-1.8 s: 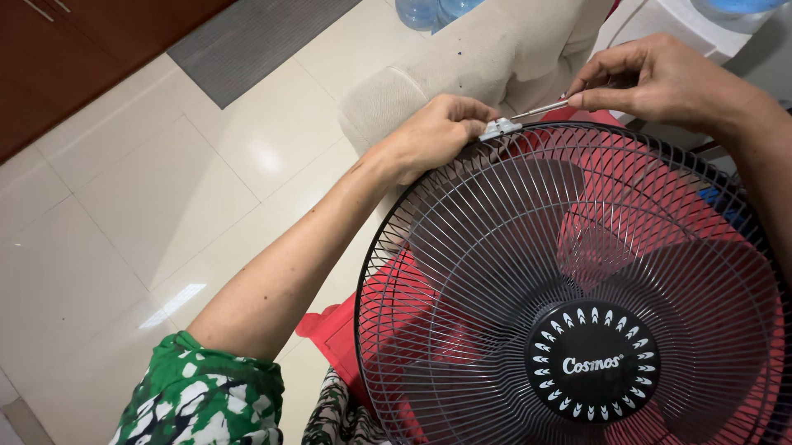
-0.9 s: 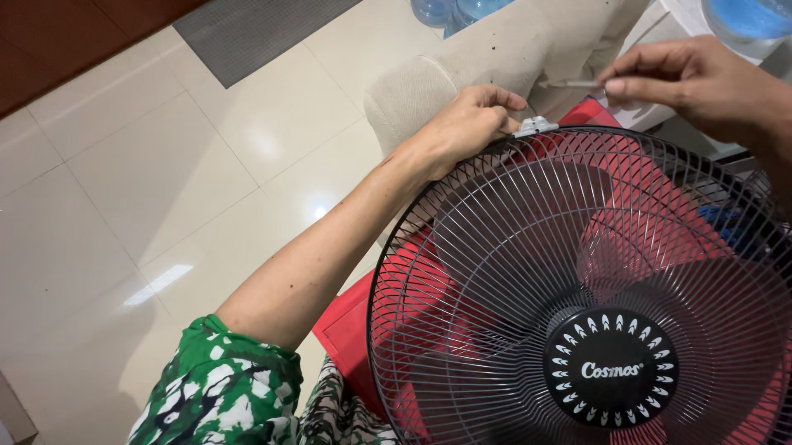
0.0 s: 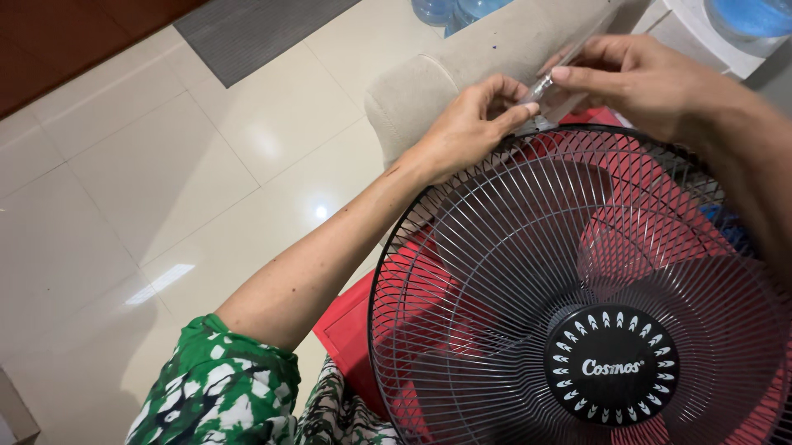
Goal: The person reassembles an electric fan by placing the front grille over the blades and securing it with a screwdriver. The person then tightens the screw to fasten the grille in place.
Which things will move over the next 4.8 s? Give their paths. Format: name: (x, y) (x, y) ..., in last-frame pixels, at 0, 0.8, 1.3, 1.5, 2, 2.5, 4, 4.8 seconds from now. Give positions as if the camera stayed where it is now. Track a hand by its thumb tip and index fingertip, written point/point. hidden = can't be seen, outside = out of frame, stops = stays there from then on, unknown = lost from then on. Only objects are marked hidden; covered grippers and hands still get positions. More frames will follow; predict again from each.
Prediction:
black electric fan with wire grille: (592, 331) (597, 337) (611, 347) (612, 351) (613, 354) (611, 356) (606, 347) (612, 354)
clear-handled screwdriver: (544, 84) (511, 67) (455, 129) (470, 127) (482, 129) (482, 131) (493, 129) (495, 132)
left hand: (532, 107)/(526, 102) (488, 92)/(487, 67) (441, 135)/(450, 116) (450, 142)/(470, 109) (462, 138)/(480, 117) (461, 136)/(478, 120) (491, 128)/(485, 123) (502, 142)/(498, 121)
right hand: (565, 85)/(558, 77) (569, 178)/(576, 119) (602, 183)/(575, 146) (614, 184)/(586, 147) (614, 186)/(591, 150) (609, 188)/(588, 149) (591, 124)/(582, 134) (578, 126)/(569, 137)

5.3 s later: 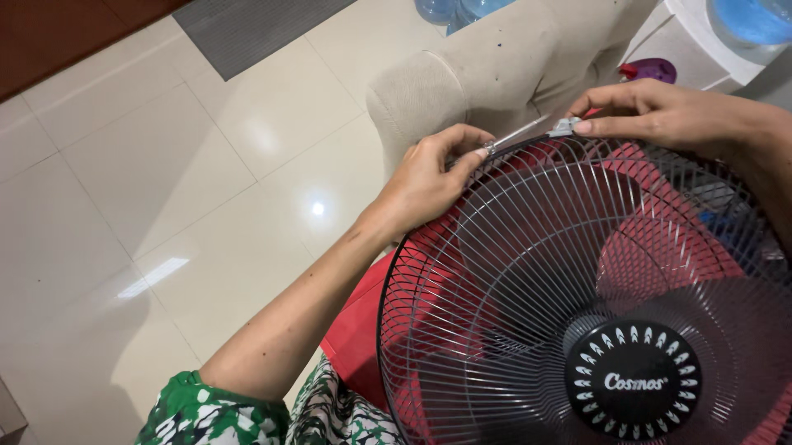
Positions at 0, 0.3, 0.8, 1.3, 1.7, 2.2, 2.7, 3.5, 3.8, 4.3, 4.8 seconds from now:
black electric fan with wire grille: (606, 344) (611, 333) (603, 332) (590, 328) (614, 345) (658, 370) (678, 378) outside outside outside outside
clear-handled screwdriver: (495, 145) (490, 140) (492, 139) (481, 136) (480, 176) (476, 285) (473, 305) (478, 320) (474, 318) (463, 307) (468, 327)
left hand: (482, 152)/(488, 141) (481, 148)/(480, 143) (478, 146)/(476, 140) (493, 146)/(475, 141) (493, 191)/(470, 181) (503, 307)/(472, 277) (517, 349)/(470, 296) (533, 373)/(471, 301) (515, 364)/(469, 301) (498, 357)/(464, 299) (509, 372)/(461, 296)
right hand: (580, 131)/(570, 132) (563, 125)/(559, 124) outside outside/(723, 383) outside/(750, 366) outside outside outside (534, 424)/(562, 416) (479, 264)/(498, 250) (486, 248)/(502, 245)

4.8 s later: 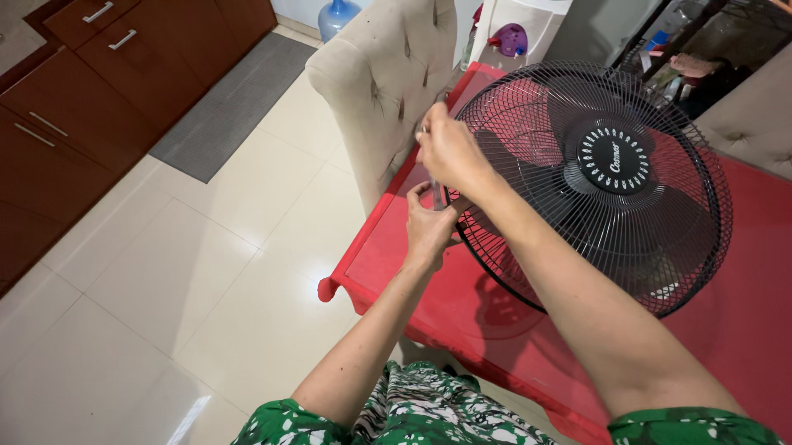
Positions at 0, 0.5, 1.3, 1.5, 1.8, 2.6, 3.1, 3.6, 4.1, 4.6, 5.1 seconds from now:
black electric fan with wire grille: (596, 185) (599, 196) (561, 203) (556, 203) (564, 209) (580, 205) (577, 196) (564, 193) (560, 205) stops
clear-handled screwdriver: (437, 189) (478, 252) (543, 353) (551, 349) (573, 363) (603, 363) (622, 374) (536, 329) (512, 294) (510, 284) (509, 283)
left hand: (472, 197)/(430, 187) (496, 201)/(467, 200) (481, 246)/(464, 250) (465, 252)/(438, 244) (417, 237)/(431, 245) (480, 198)/(495, 207) (493, 191)/(485, 186) (489, 164)/(505, 184) (488, 158)/(507, 189) (484, 155)/(492, 159) (485, 155)/(492, 165)
right hand: (418, 129)/(427, 124) (753, 215)/outside (623, 312)/(585, 320) (636, 307)/(594, 295) (655, 315)/(614, 303) (704, 314)/(655, 288) (706, 359)/(658, 352) (521, 349)/(526, 325) (507, 302)/(515, 279) (504, 289)/(510, 277) (502, 288)/(509, 274)

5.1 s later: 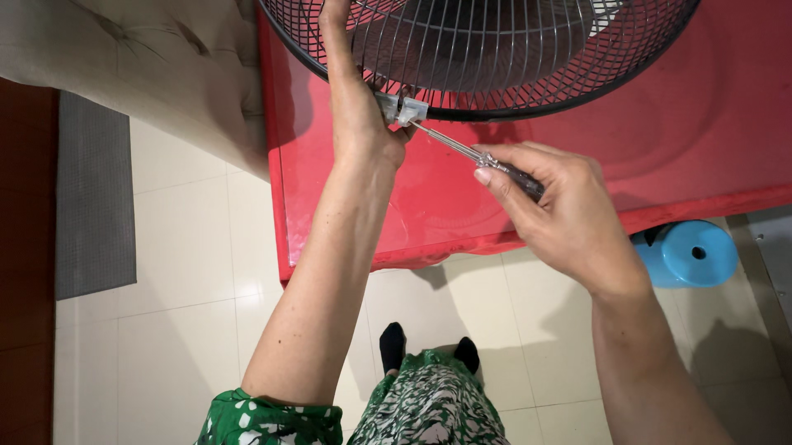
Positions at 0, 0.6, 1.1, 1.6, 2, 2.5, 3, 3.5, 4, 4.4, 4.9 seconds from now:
left hand: (332, 8)/(363, 38) (330, 15)/(376, 59) (333, 13)/(388, 57) (336, 7)/(388, 46) (338, 15)/(401, 55) (339, 26)/(400, 66) (339, 31)/(403, 67) (338, 33)/(398, 63) (342, 32)/(403, 76) (336, 32)/(388, 55) (330, 38)/(390, 69)
right hand: (483, 173)/(479, 150) (490, 155)/(484, 148) (484, 167)/(493, 150) (495, 168)/(508, 170) (475, 194)/(501, 152) (480, 185)/(516, 160) (490, 161)/(501, 159) (488, 173)/(511, 165) (482, 181)/(517, 173) (480, 166)/(499, 168) (475, 179)/(503, 173)

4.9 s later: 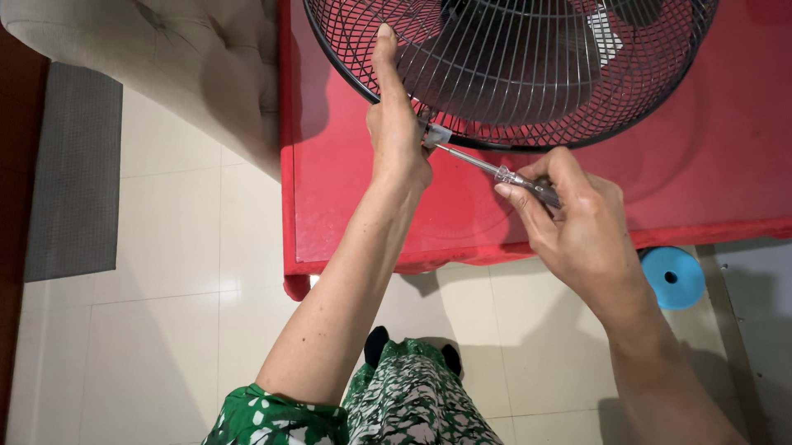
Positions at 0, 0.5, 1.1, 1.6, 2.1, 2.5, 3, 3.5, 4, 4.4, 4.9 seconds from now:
clear-handled screwdriver: (502, 174) (504, 181) (501, 180) (506, 177) (501, 183) (498, 177) (496, 181) (496, 189) (492, 185) (489, 193) (499, 183)
left hand: (381, 35)/(427, 73) (386, 37)/(435, 91) (390, 39)/(431, 99) (391, 40)/(431, 101) (387, 41)/(428, 97) (387, 43)/(425, 101) (384, 47)/(423, 105) (385, 50)/(426, 104) (381, 51)/(426, 103) (384, 48)/(419, 106) (381, 53)/(417, 109)
right hand: (502, 185)/(529, 183) (504, 189)/(536, 186) (502, 186)/(512, 191) (504, 183)/(525, 184) (496, 192)/(522, 189) (501, 180)/(514, 187) (492, 188)/(511, 188) (489, 196)/(514, 196) (489, 193)/(501, 196) (474, 213)/(492, 209) (486, 185)/(505, 178)

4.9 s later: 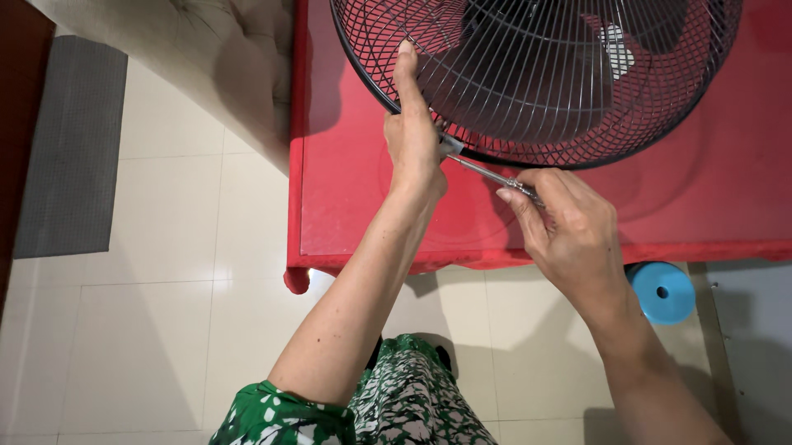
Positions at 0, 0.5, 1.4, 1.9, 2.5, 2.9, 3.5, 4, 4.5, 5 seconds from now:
black electric fan with wire grille: (536, 40) (537, 41) (540, 49) (539, 53) (534, 51) (540, 53) (532, 53) (535, 52) (532, 55) (526, 52)
clear-handled screwdriver: (515, 185) (498, 194) (499, 200) (489, 213) (494, 207) (487, 215) (495, 209) (486, 213) (489, 200) (482, 205)
left hand: (405, 49)/(435, 108) (404, 47)/(427, 109) (407, 60)/(423, 120) (406, 68)/(428, 128) (393, 73)/(429, 104) (400, 73)/(423, 125) (390, 80)/(428, 100) (395, 76)/(428, 118) (390, 77)/(417, 91) (390, 74)/(416, 123)
right hand: (502, 187)/(521, 181) (508, 188)/(496, 213) (501, 208)/(506, 207) (492, 219)/(489, 225) (488, 212)/(500, 210) (497, 203)/(484, 228) (477, 212)/(493, 210) (468, 234)/(485, 225) (482, 202)/(477, 206) (473, 215)/(492, 212)

